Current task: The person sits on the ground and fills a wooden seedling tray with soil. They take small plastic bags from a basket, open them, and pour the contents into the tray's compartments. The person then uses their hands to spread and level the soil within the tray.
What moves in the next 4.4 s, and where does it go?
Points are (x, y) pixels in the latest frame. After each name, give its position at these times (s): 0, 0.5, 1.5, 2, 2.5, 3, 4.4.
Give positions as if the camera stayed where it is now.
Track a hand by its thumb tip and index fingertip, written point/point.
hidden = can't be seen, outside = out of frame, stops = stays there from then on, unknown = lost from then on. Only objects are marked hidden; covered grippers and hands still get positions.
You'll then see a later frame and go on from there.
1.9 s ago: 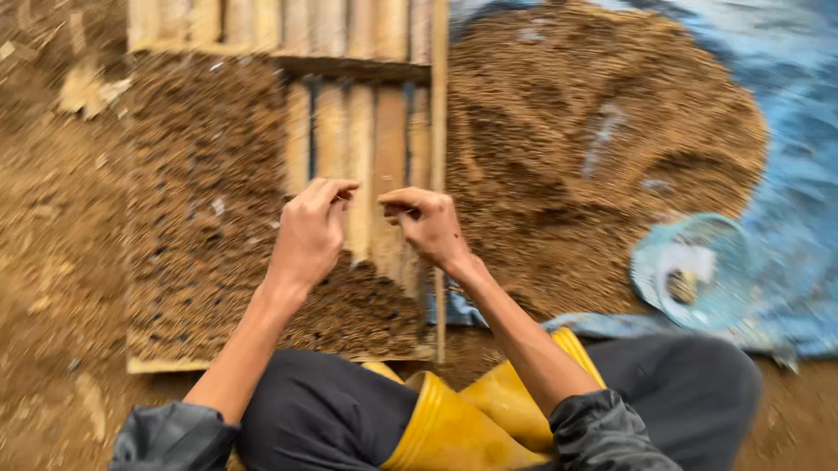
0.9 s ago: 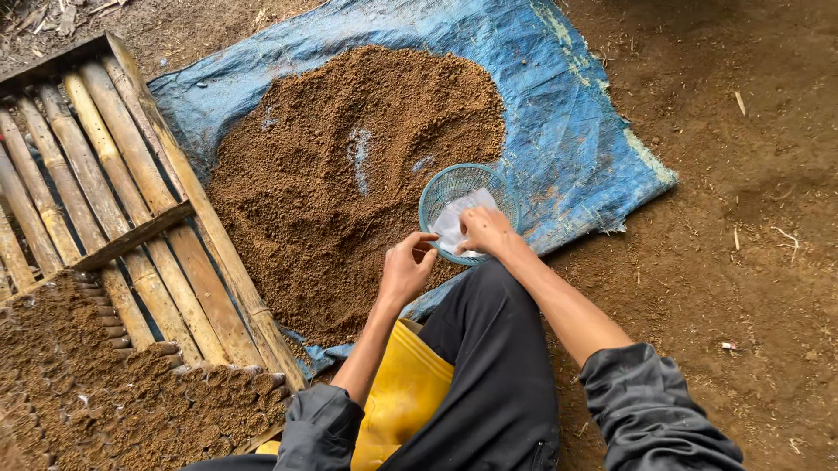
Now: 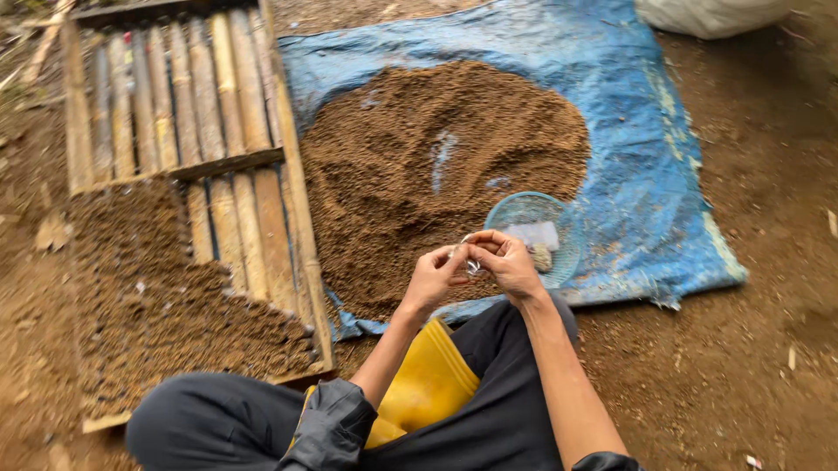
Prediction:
small clear plastic bag: (467, 258) (375, 298) (380, 311) (382, 312) (373, 316) (381, 314) (373, 308)
left hand: (472, 247)/(471, 249) (370, 291)/(372, 297) (377, 311)/(381, 317) (376, 313)/(382, 325) (376, 312)/(374, 316) (381, 320)/(378, 322) (368, 304)/(376, 311)
right hand: (469, 249)/(471, 239) (372, 290)/(376, 280) (380, 302)/(380, 298) (381, 307)/(382, 296) (372, 316)/(371, 309) (380, 302)/(383, 302) (372, 308)/(378, 309)

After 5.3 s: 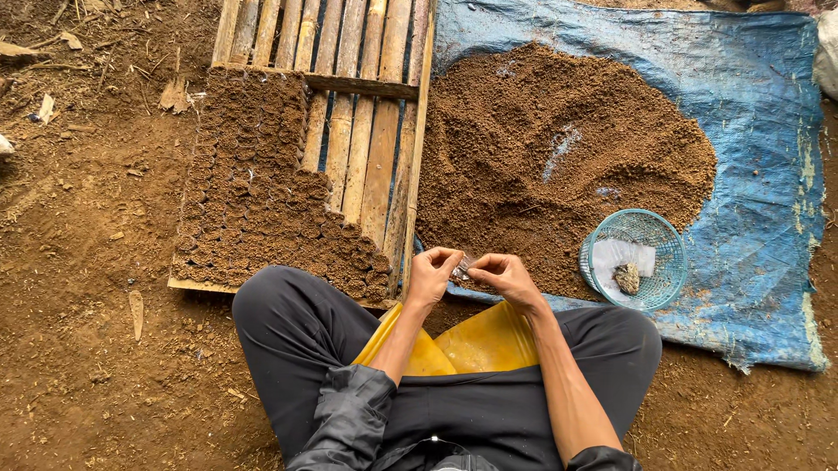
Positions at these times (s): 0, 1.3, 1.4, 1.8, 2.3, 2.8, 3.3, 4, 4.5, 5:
small clear plastic bag: (462, 270) (470, 262) (467, 264) (469, 261) (468, 255) (471, 259) (469, 257) (468, 243) stops
left hand: (464, 254)/(462, 253) (475, 266)/(466, 259) (474, 270)/(467, 261) (471, 265)/(465, 257) (469, 260)/(465, 257) (468, 251)/(463, 254) (465, 259)/(463, 244) (458, 220)/(457, 221) (471, 242)/(471, 239) (463, 238)/(460, 224)
right hand: (467, 274)/(469, 269) (469, 259)/(472, 254) (466, 264)/(468, 262) (473, 257)/(474, 253) (468, 262)/(471, 245) (472, 260)/(476, 259) (469, 261)/(474, 256) (470, 249)/(478, 244) (481, 241)/(480, 229) (482, 241)/(483, 239)

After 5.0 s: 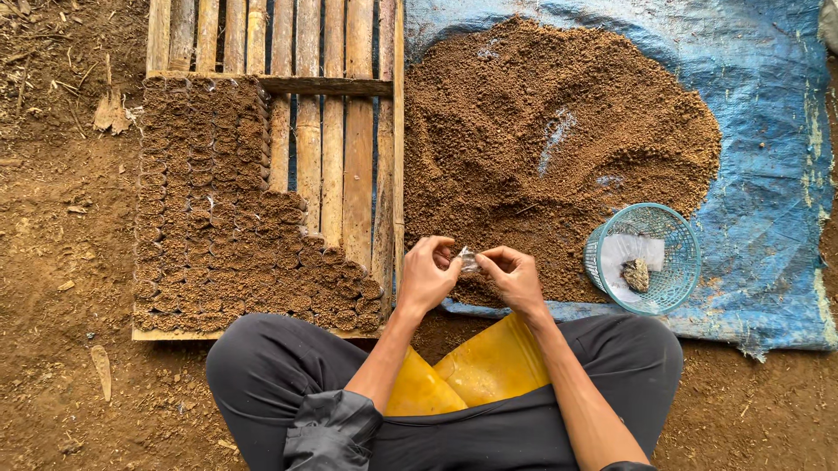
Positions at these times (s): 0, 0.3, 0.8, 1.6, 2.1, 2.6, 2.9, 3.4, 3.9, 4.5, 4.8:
left hand: (457, 261)/(452, 244) (471, 262)/(455, 283) (457, 273)/(458, 281) (460, 272)/(457, 275) (447, 257)/(452, 269) (454, 251)/(453, 262) (452, 253)/(456, 265) (462, 251)/(464, 263) (460, 256)/(460, 266) stops
right hand: (477, 259)/(478, 255) (473, 260)/(474, 256) (465, 266)/(470, 254) (464, 275)/(464, 255) (493, 199)/(517, 183) (486, 219)/(483, 209) (522, 155)/(534, 142) (500, 191)/(493, 194) (510, 160)/(512, 155) (484, 213)/(487, 204) (514, 195)/(498, 200)

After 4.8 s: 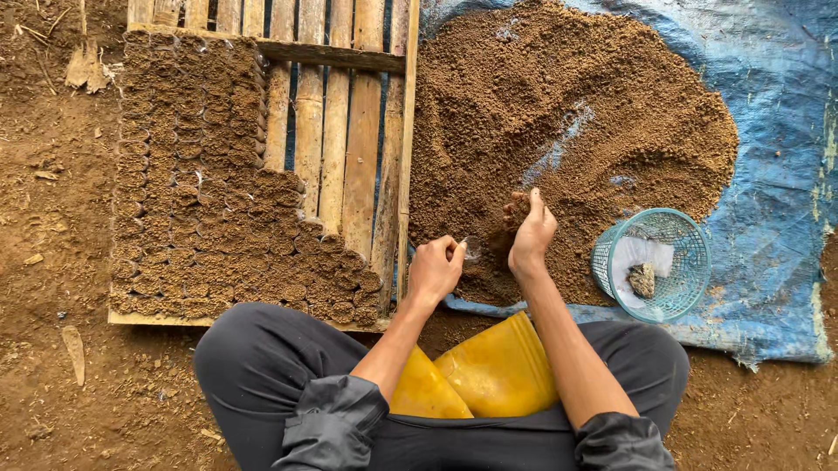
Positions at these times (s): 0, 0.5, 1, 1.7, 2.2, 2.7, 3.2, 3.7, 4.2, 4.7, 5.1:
right hand: (528, 190)/(509, 194) (514, 193)/(497, 209) (502, 199)/(486, 222) (472, 255)/(478, 258) (478, 252)/(482, 249) (469, 252)/(471, 240) (479, 242)/(475, 236) (481, 235)/(494, 208) (502, 227)/(503, 216) (496, 245)/(478, 230) (497, 263)/(477, 233)

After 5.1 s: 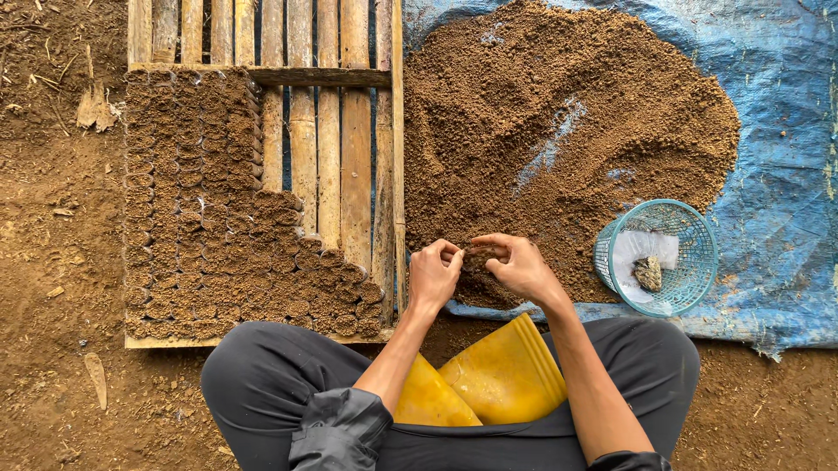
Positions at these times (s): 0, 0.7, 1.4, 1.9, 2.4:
right hand: (494, 269)/(473, 240) (470, 257)/(478, 252) (466, 259)/(480, 266) (472, 255)/(470, 262) (485, 264)/(484, 227)

